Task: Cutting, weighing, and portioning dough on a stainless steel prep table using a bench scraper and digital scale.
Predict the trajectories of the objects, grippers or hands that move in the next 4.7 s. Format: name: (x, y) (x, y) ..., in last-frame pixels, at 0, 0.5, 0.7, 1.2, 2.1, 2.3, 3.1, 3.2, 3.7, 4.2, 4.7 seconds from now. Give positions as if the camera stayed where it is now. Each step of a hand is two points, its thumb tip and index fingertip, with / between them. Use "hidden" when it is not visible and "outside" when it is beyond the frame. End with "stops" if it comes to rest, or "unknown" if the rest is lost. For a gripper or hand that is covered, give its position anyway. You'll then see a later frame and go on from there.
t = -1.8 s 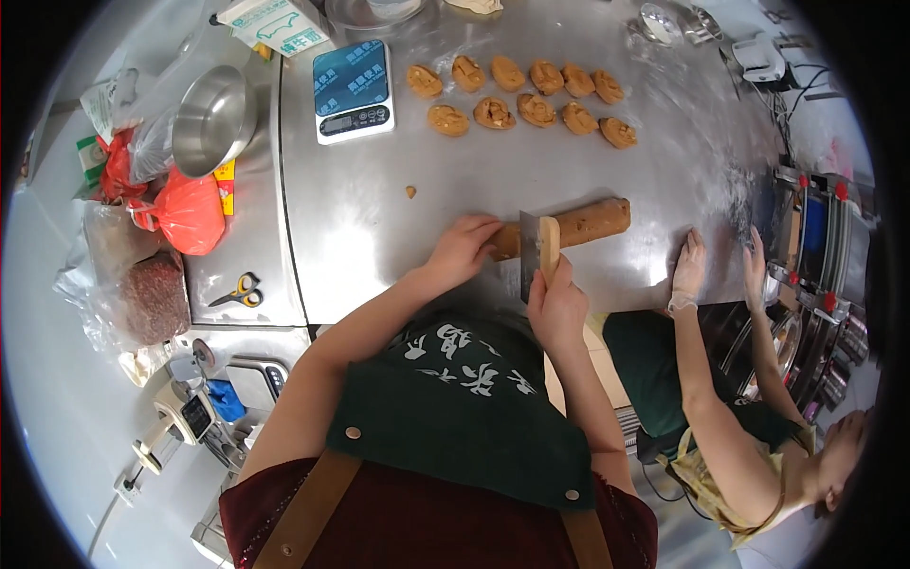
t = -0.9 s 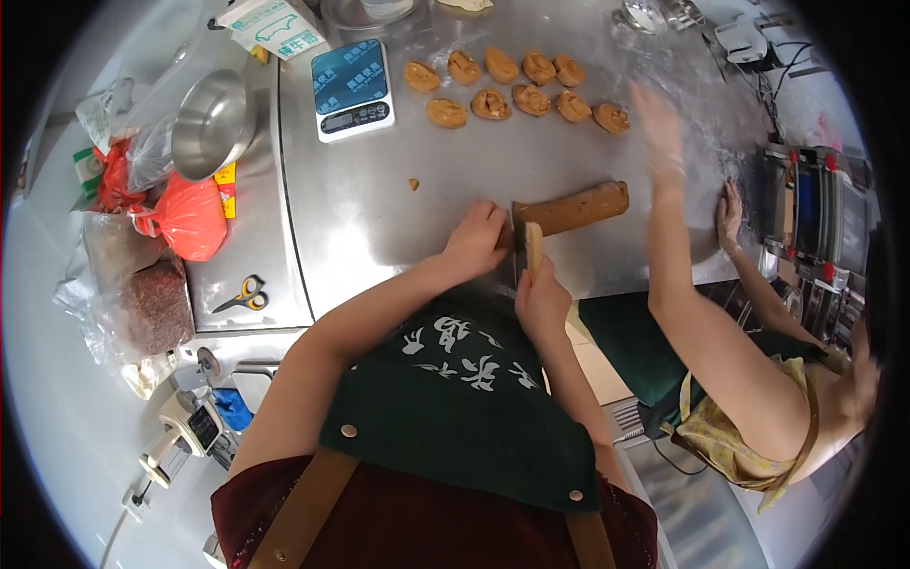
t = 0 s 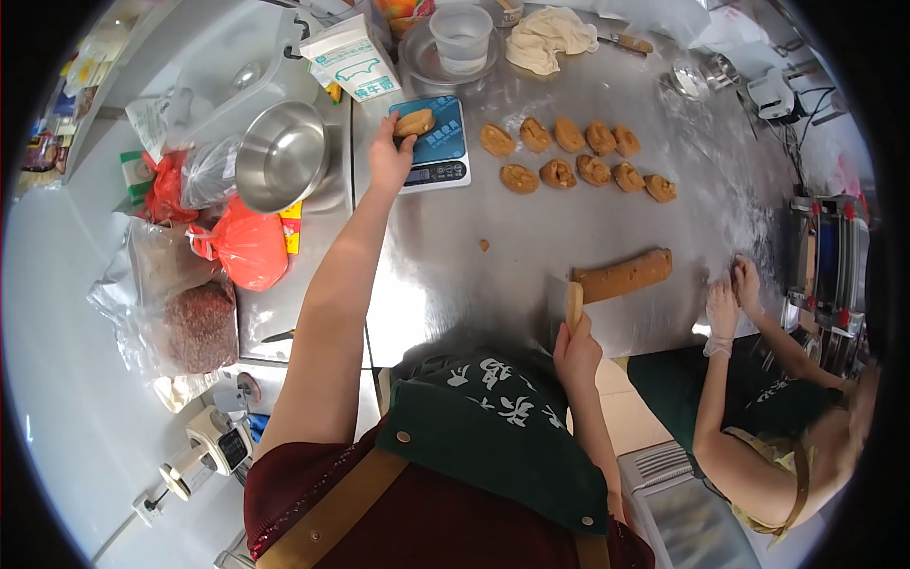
bench scraper with wooden handle: (567, 309) (568, 306) (569, 303) (570, 303) (595, 281) (599, 280) (577, 303) (572, 302) (569, 295) stops
thin brown dough slice: hidden hidden hidden hidden (575, 278) (575, 278) (540, 288) (528, 286) (453, 245) (406, 126) hidden
left hand: (413, 136)/(398, 116) (422, 233)/(413, 218) (426, 264)/(421, 251) (488, 242)/(489, 231) (472, 262)/(475, 248) (462, 267)/(464, 253) (517, 289)/(531, 278) (513, 293)/(523, 282) (447, 254)/(442, 244) (404, 134)/(400, 114) (373, 188)/(360, 172)
right hand: (562, 327)/(579, 311) (564, 324)/(582, 310) (565, 322)/(582, 309) (568, 320)/(584, 307) (592, 293)/(608, 286) (593, 290)/(609, 285) (573, 317)/(588, 308) (569, 318)/(585, 307) (563, 314)/(578, 303) stops

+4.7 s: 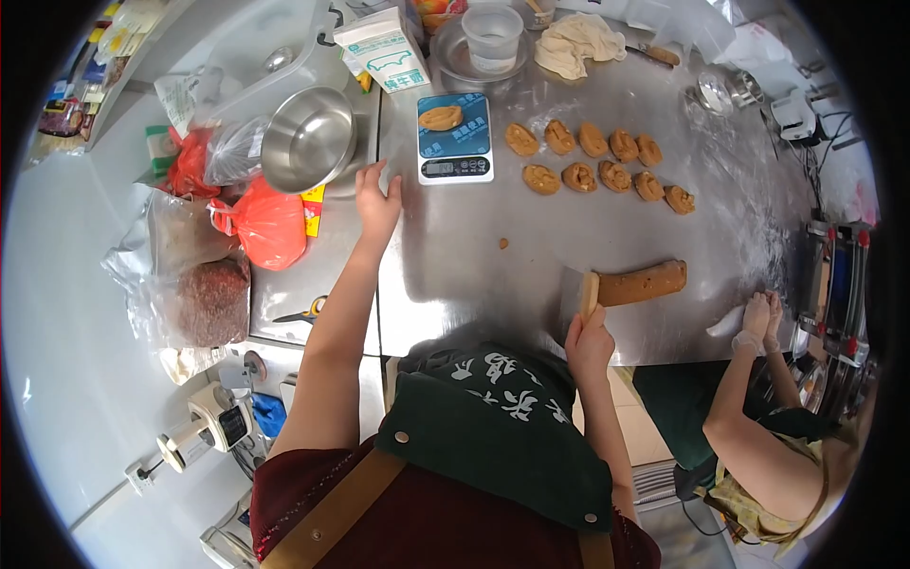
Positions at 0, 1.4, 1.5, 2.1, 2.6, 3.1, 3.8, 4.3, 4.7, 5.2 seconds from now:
bench scraper with wooden handle: (582, 299) (545, 282) (539, 278) (543, 289) (568, 304) (580, 308) stops
tiny brown dough crumb: (503, 243) (503, 243) (503, 243) (503, 243) (503, 243) (504, 243) (497, 220) hidden hidden hidden
small brown dough scrap: hidden (520, 265) (518, 267) (447, 156) (438, 121) hidden hidden hidden hidden hidden
left hand: (397, 178)/(384, 161) (514, 273)/(521, 259) (514, 274)/(520, 260) (443, 164)/(445, 153) (432, 139)/(426, 112) (503, 247)/(505, 240) (494, 223)/(496, 217) (448, 118)/(454, 110) (420, 192)/(421, 179) (418, 241)/(419, 232)
right hand: (576, 318)/(593, 306) (546, 300)/(559, 290) (538, 297)/(551, 290) (542, 312)/(558, 296) (559, 325)/(579, 309) (575, 327)/(595, 313) stops

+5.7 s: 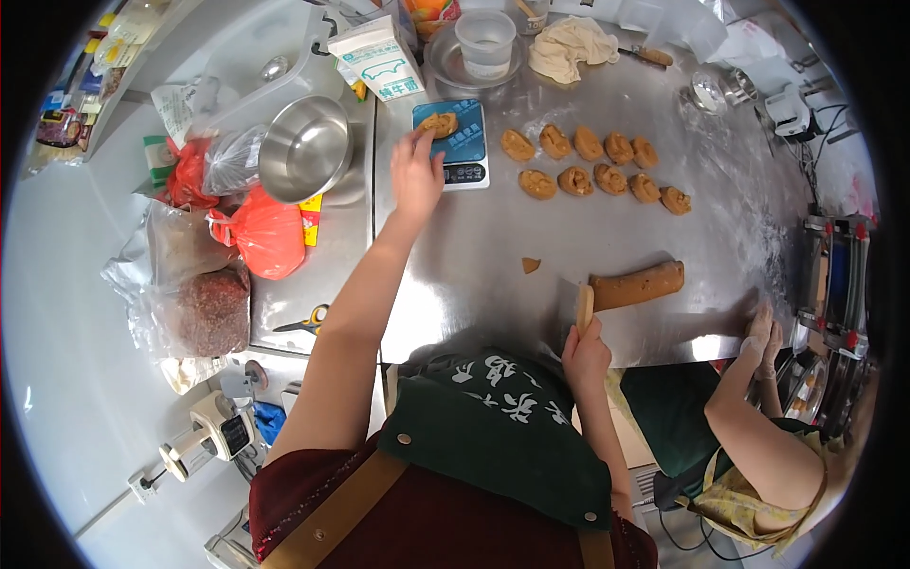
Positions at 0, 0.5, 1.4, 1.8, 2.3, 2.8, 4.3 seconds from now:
bench scraper with wooden handle: (579, 310) (575, 311) (527, 287) (522, 288) (508, 277) (509, 289) (562, 319)
left hand: (438, 154)/(434, 135) (446, 137)/(449, 131) (492, 277)/(496, 269) (491, 275)/(494, 269) (490, 275)/(492, 271) (443, 125)/(442, 123) (500, 285)/(505, 266)
right hand: (572, 330)/(589, 317) (570, 330)/(587, 321) (528, 306)/(542, 290) (524, 306)/(538, 290) (510, 301)/(524, 285) (513, 317)/(526, 298) (564, 341)/(577, 328)

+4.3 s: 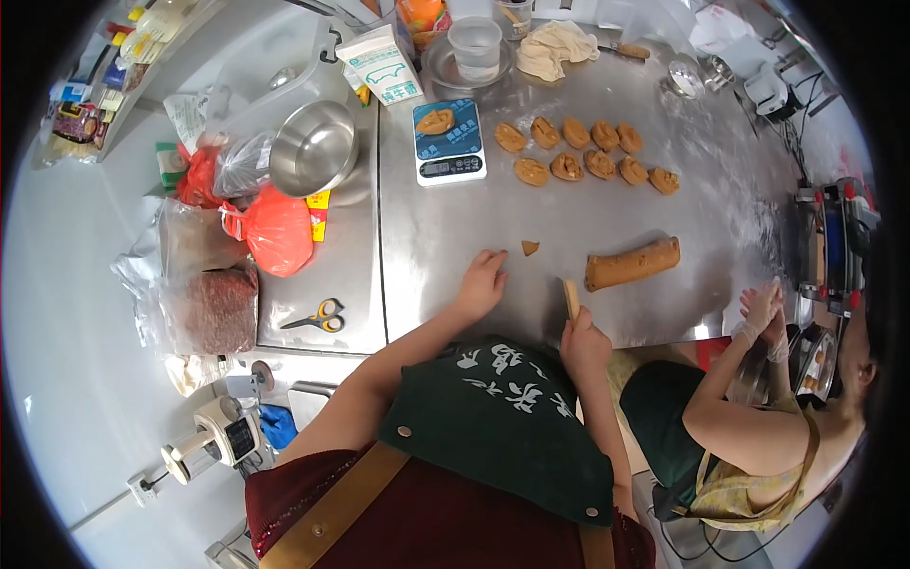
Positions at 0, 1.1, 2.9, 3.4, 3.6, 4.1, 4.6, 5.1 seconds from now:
bench scraper with wooden handle: (564, 302) (552, 304) (611, 267) (619, 297) (613, 304) (583, 292) stops
oval brown dough portion: (435, 122) (447, 105) (653, 142) stops
oval brown dough portion: hidden hidden (595, 273) (589, 281) (563, 274) (444, 127) stops
left hand: (503, 274)/(506, 255) (453, 114)/(447, 95) (583, 286)/(589, 261) (586, 291)/(584, 267) (562, 287)/(557, 264) (445, 136)/(439, 109) (498, 257)/(500, 244) (516, 261)/(518, 255)
right hand: (569, 324)/(580, 310) (560, 327)/(571, 316) (613, 286)/(624, 273) (615, 315)/(629, 303) (609, 321)/(624, 308) (580, 313)/(595, 300) stops

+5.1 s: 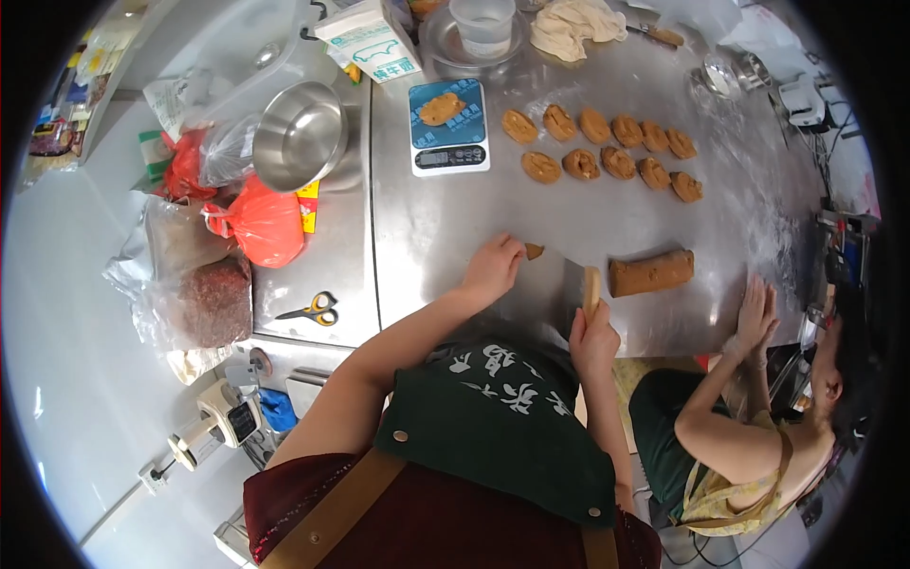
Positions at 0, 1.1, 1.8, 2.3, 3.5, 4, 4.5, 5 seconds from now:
bench scraper with wooden handle: (584, 290) (584, 291) (658, 328) (647, 275) (490, 247) (487, 240) (537, 306) (483, 268)
brown dough log: (651, 272) (651, 272) (657, 270) (643, 238) (530, 246) stops
triangular brown dough scrap: (533, 250) (437, 105) hidden hidden hidden hidden hidden hidden
left hand: (517, 258)/(519, 252) (441, 110)/(434, 102) (621, 290)/(631, 252) (609, 274)/(613, 232) (481, 267)/(483, 253) (474, 257)/(468, 242) (474, 263)/(468, 246) (468, 276)/(462, 262)
right hand: (580, 312)/(596, 301) (577, 311)/(592, 301) (669, 340)/(667, 337) (656, 280)/(655, 273) (495, 269)/(507, 256) (492, 259)/(507, 252) (542, 327)/(554, 310) (489, 290)/(502, 281)

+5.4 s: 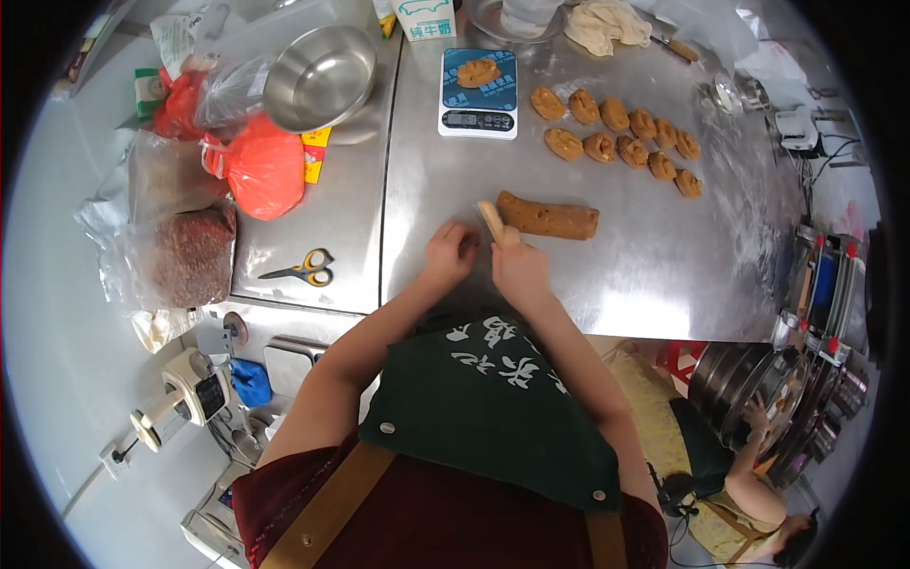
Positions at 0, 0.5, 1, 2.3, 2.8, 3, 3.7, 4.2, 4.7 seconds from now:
bench scraper with wooden handle: (491, 223) (549, 286) (552, 283) (552, 283) (552, 284) (556, 300) (624, 313) (636, 310) (563, 244)
oval brown dough portion: (478, 73) (478, 73) (478, 73) (478, 73) (487, 72) (467, 72) (675, 229) (693, 223) (693, 222)
small brown dough scrap: (468, 242) (488, 222) (464, 103) hidden hidden hidden hidden hidden hidden
left hand: (466, 245)/(470, 234) (488, 233)/(487, 216) (467, 110)/(465, 101) (448, 252)/(449, 240) (487, 96)/(476, 54) (469, 89)/(466, 58) (656, 231)/(667, 222) (670, 228)/(688, 228) (496, 208)/(506, 197)
right hand: (495, 250)/(507, 245) (554, 308)/(565, 294) (556, 304)/(568, 292) (556, 304)/(569, 291) (557, 304)/(569, 294) (556, 324)/(570, 316) (622, 331)/(634, 324) (635, 329)/(646, 321) (565, 269)/(579, 254)

